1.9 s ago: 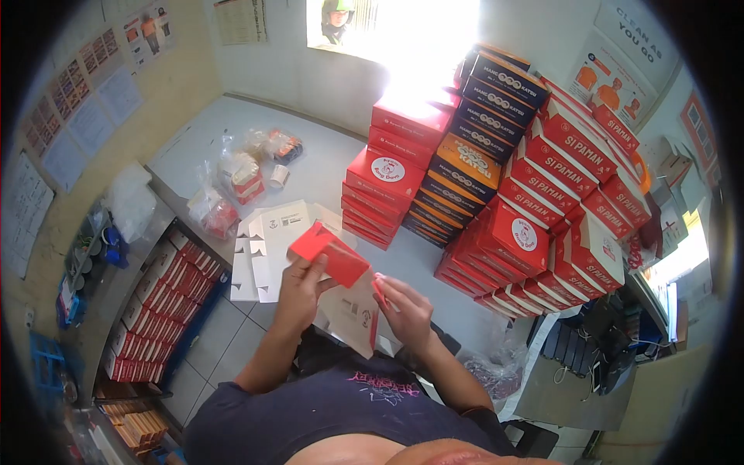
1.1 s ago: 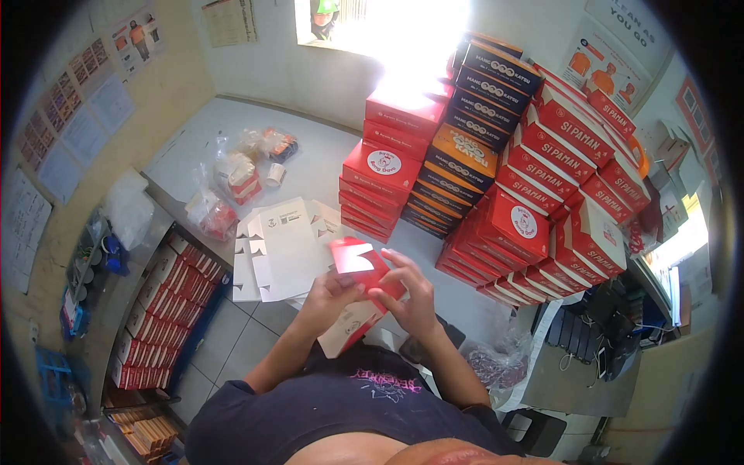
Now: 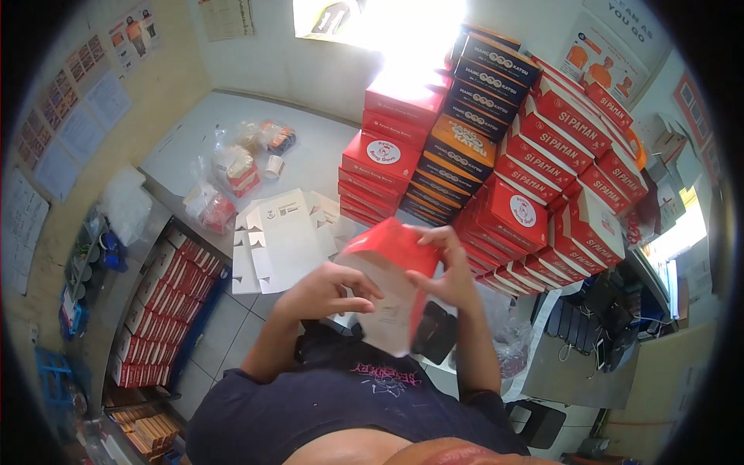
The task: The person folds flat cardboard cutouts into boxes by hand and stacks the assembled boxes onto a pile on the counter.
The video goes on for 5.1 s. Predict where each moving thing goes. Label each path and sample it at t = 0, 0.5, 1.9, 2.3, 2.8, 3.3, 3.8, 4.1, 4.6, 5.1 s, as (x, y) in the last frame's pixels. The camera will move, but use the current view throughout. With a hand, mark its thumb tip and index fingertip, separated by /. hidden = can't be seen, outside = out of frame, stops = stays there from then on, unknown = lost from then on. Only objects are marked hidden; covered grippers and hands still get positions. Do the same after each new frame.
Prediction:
red cardboard food box with round white logo: (389, 277) (387, 271) (358, 299) (382, 306) (385, 318) (380, 320) (378, 321) (377, 327) (378, 327) (381, 321)
left hand: (364, 289)/(367, 284) (351, 264)/(372, 218) (345, 255)/(380, 264) (335, 274)/(361, 275) (347, 296)/(356, 276) (343, 291)/(354, 277) (344, 291)/(353, 283) (347, 301)/(351, 299) (351, 298)/(351, 296) (344, 292)/(346, 289)
right hand: (405, 275)/(421, 245) (449, 235)/(431, 215) (385, 296)/(388, 258) (430, 285)/(412, 283) (436, 298)/(418, 290) (428, 298)/(415, 287) (424, 302)/(422, 286) (417, 313)/(415, 307) (419, 307)/(414, 303) (426, 297)/(417, 295)

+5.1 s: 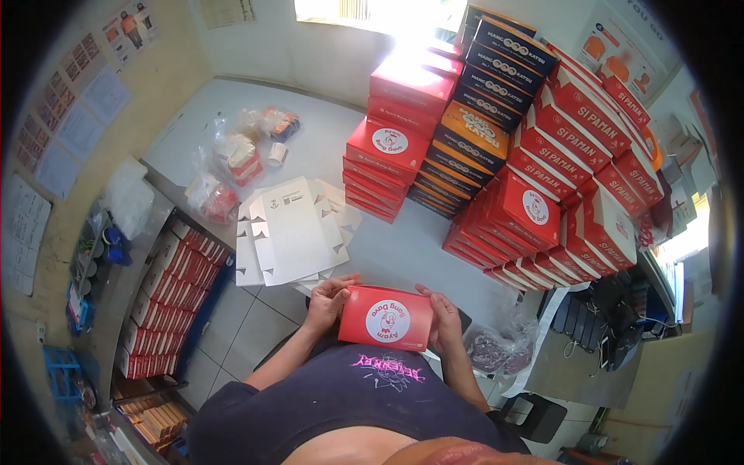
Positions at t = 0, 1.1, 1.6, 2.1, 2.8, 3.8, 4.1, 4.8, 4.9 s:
red cardboard food box with round white logo: (386, 317) (361, 150) (384, 127) (388, 128) stops
red cardboard food box with round white logo: (292, 229) (292, 229) (292, 229) (292, 229) (294, 227) (304, 218) (278, 250) (316, 250) (311, 241)
left hand: (347, 290)/(350, 287) (339, 161)/(344, 166) (378, 134)/(377, 148) (369, 131)/(335, 123) (349, 242)/(317, 228) (271, 232)/(274, 238) (290, 254)/(291, 264) (316, 254)/(323, 247) (316, 252)/(322, 245)
right hand: (433, 296)/(422, 293) (459, 254)/(451, 242) (444, 275)/(435, 267) (440, 278)/(430, 272) unknown

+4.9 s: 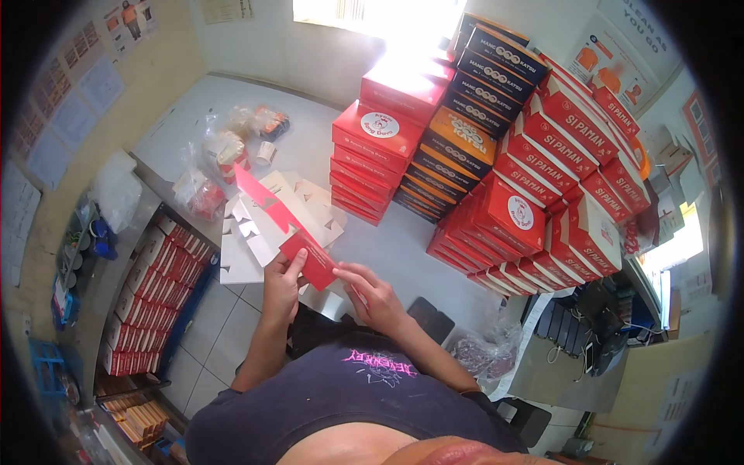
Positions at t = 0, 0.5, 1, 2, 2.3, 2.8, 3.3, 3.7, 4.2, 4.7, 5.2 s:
red cardboard food box with round white logo: (296, 238) (298, 248) (303, 240) (324, 238) (327, 244) (330, 254) (326, 249) (294, 246) (328, 254) (329, 264) (330, 266)
left hand: (300, 250)/(307, 243) (328, 258)/(332, 246) (334, 253)/(340, 241) (320, 242)/(321, 237) (340, 254)/(333, 246) (345, 257)/(343, 247) (312, 236)/(324, 228) (343, 287)/(346, 260) (302, 247)/(313, 236) (338, 261)/(341, 252) (332, 260)/(336, 249)
right hand: (345, 291)/(336, 269) (355, 283)/(354, 259) (371, 283)/(364, 264) (361, 282)/(368, 275) (361, 271)/(377, 270) (356, 273)/(371, 261) (356, 279)/(372, 248) (361, 284)/(352, 257) (340, 298)/(324, 257) (351, 276)/(368, 238) (350, 290)/(350, 267)

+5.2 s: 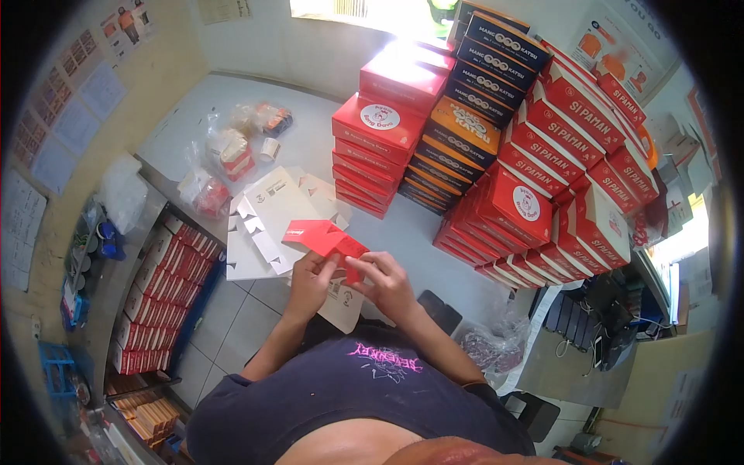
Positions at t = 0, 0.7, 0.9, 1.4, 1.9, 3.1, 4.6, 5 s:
red cardboard food box with round white logo: (331, 260) (333, 265) (333, 265) (346, 275) (350, 260) (385, 279) (361, 252) (349, 293)
left hand: (333, 254)/(337, 243) (339, 258)/(347, 256) (341, 263)/(348, 261) (310, 243)/(348, 244) (337, 261)/(338, 256) (347, 263)/(363, 199) (306, 232)/(349, 238) (322, 245)/(359, 248)
right hand: (352, 284)/(351, 262) (354, 278)/(362, 269) (351, 278)/(361, 270) (354, 272)/(361, 264) (366, 270)/(372, 264) (406, 274)/(403, 248) (380, 272)/(390, 247) (374, 262)/(375, 237)

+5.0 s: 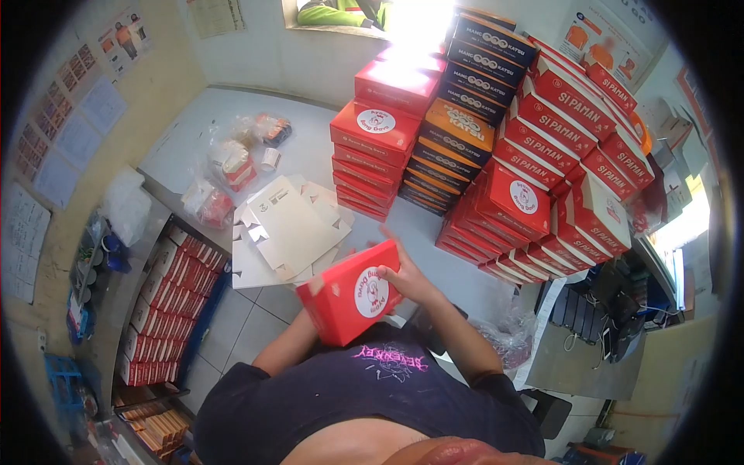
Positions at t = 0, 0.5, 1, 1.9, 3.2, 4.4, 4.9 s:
red cardboard food box with round white logo: (353, 293) (374, 299) (379, 306) (377, 306) (375, 304) (366, 106) (372, 108)
left hand: (325, 248)/(362, 249) (339, 280)/(340, 254) (344, 287)/(345, 282) (352, 283)/(354, 277) (338, 275)/(349, 271) (357, 110)/(362, 125) (347, 116)/(337, 120)
right hand: (376, 260)/(376, 236) (417, 276)/(403, 271) (425, 293)/(419, 290) (418, 284)/(416, 285) (415, 272)/(402, 272) (431, 252)/(414, 250) (427, 258)/(412, 255)

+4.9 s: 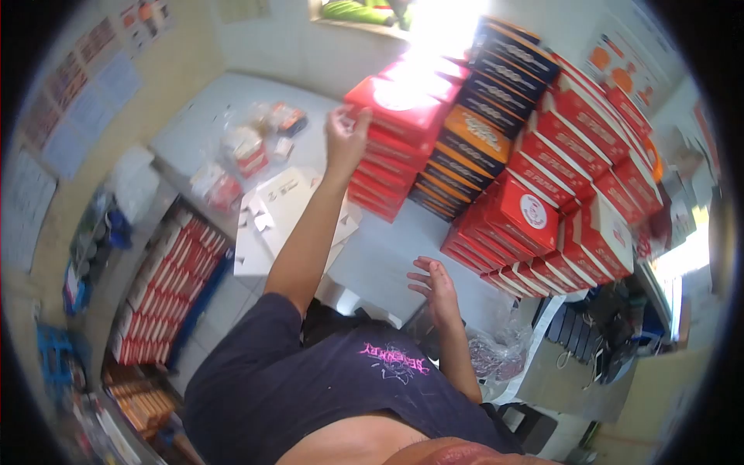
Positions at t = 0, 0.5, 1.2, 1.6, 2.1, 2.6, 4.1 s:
red cardboard food box with round white logo: (286, 209) (290, 216) (282, 214) (282, 244) (270, 257) (280, 261) (298, 255)
left hand: (368, 113)/(357, 117) (323, 252)/(312, 238) (293, 261)/(290, 258) (312, 275)/(313, 254) (312, 253)/(321, 247) (325, 262)/(332, 253) (333, 271)/(334, 252)
right hand: (434, 263)/(419, 259) (426, 278)/(417, 275) (364, 274)/(365, 253) (350, 272)/(330, 257) (346, 272)/(333, 252) (340, 269)/(335, 249) (369, 279)/(363, 252)

